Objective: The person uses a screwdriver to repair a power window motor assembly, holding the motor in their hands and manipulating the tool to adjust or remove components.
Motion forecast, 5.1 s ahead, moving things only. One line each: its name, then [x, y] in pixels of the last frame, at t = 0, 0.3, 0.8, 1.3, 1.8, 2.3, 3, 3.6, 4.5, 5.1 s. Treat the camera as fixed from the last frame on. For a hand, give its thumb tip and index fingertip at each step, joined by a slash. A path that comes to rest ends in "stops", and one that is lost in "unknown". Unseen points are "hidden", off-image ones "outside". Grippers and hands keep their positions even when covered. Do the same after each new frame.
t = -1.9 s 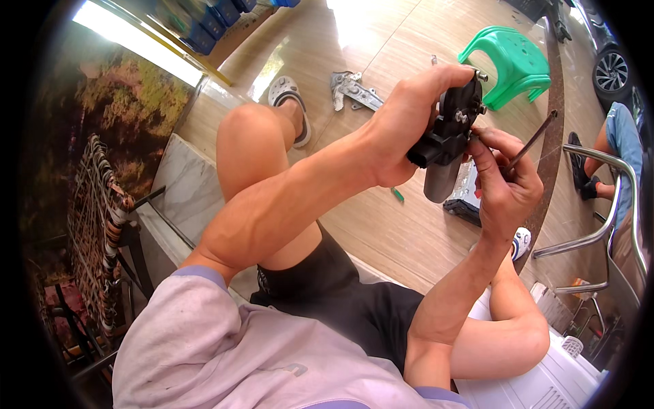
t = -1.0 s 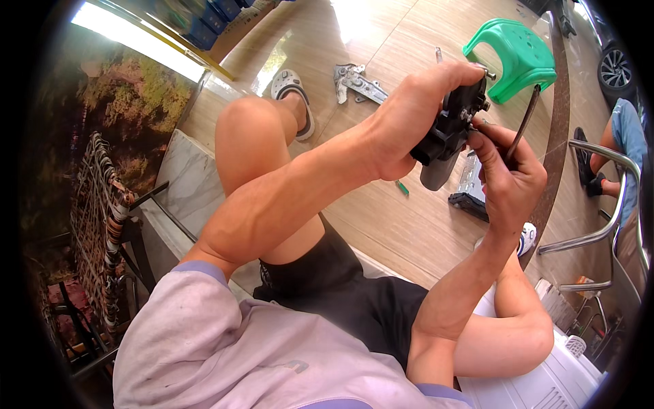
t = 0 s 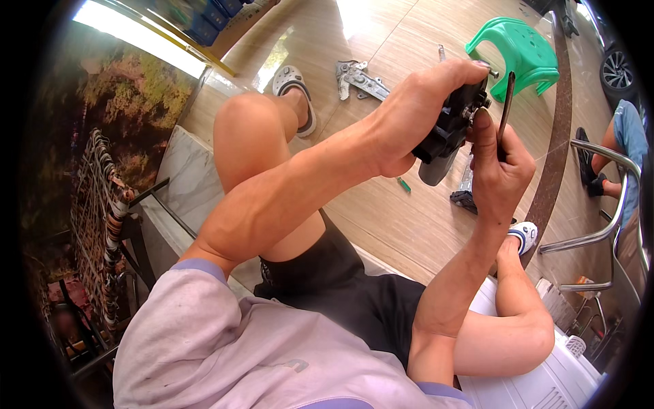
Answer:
left hand: [474, 62]/[483, 106] [472, 56]/[482, 101] [473, 59]/[480, 98] [473, 61]/[482, 105] [475, 59]/[479, 100] [470, 58]/[475, 95] [476, 62]/[478, 96] [480, 65]/[481, 101] [476, 59]/[477, 97] [485, 58]/[477, 104]
right hand: [477, 117]/[471, 130] [479, 114]/[478, 113] [474, 123]/[477, 115] [477, 115]/[470, 124] [473, 119]/[474, 114] [474, 112]/[472, 113] [475, 107]/[467, 127] [480, 108]/[469, 125] stops

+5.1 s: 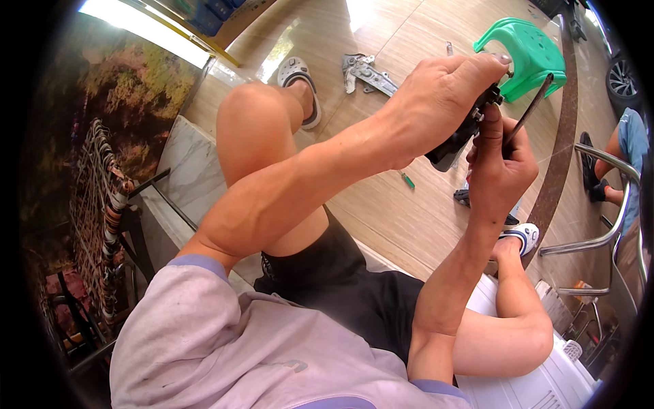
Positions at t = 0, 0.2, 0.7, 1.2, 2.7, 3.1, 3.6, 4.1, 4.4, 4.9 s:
black power window motor: [468, 126] [467, 125] [470, 126] [471, 124] [473, 124] [470, 121] [469, 104] [446, 108] [439, 90] [474, 58]
red-handled screwdriver: [510, 136] [510, 133] [517, 143] [515, 140] hidden [510, 127] [570, 133] [577, 159] [582, 161] hidden
left hand: [500, 58]/[490, 104] [497, 55]/[489, 101] [498, 52]/[493, 99] [499, 51]/[492, 99] [502, 52]/[497, 97] [494, 55]/[492, 84] [475, 39]/[489, 77] [444, 42]/[471, 77] [431, 27]/[452, 60] outside/[486, 12]
right hand: [490, 108]/[481, 120] [487, 107]/[480, 118] [494, 113]/[494, 109] [495, 108]/[487, 115] [467, 112]/[460, 97] [505, 137]/[511, 119] [568, 157]/[577, 137] [583, 189]/[599, 186] [591, 192]/[608, 188] unknown

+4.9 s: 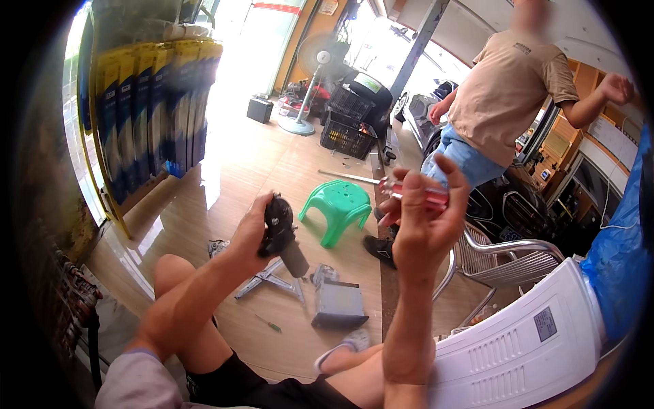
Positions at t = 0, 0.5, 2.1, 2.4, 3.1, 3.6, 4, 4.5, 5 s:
black power window motor: [280, 233] [280, 210] [280, 214] [283, 217] [283, 219] [286, 220] [283, 224] [281, 247] [280, 322]
red-handled screwdriver: [384, 184] [380, 208] [330, 210] [342, 210] [336, 211] [338, 211] [330, 211] [350, 212] [356, 223]
left hand: [269, 192]/[283, 209] [278, 176]/[295, 194] [269, 187]/[290, 203] [273, 190]/[293, 207] [275, 192]/[293, 210] [277, 195]/[295, 212] [275, 197]/[292, 216] [274, 222]/[286, 240] [270, 304]/[275, 314]
right hand: [415, 177]/[433, 159] [441, 211]/[444, 198] [381, 218]/[390, 205] [390, 205]/[398, 191] [378, 213]/[392, 198] [386, 213]/[390, 197] [373, 219]/[386, 207] [374, 209]/[380, 213] [364, 222]/[370, 222]

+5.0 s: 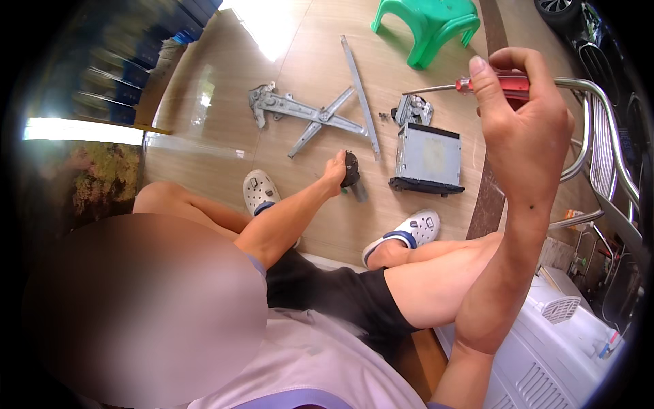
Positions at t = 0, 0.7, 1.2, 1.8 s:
red-handled screwdriver: [465, 85] [331, 168] [285, 168] hidden
left hand: [341, 150]/[348, 161] [279, 111]/[274, 106] [261, 191]/[257, 180] [289, 199]/[283, 201]
right hand: [483, 63]/[494, 65] [365, 175]/[362, 170] [358, 231]/[355, 224] [318, 197]/[321, 190]

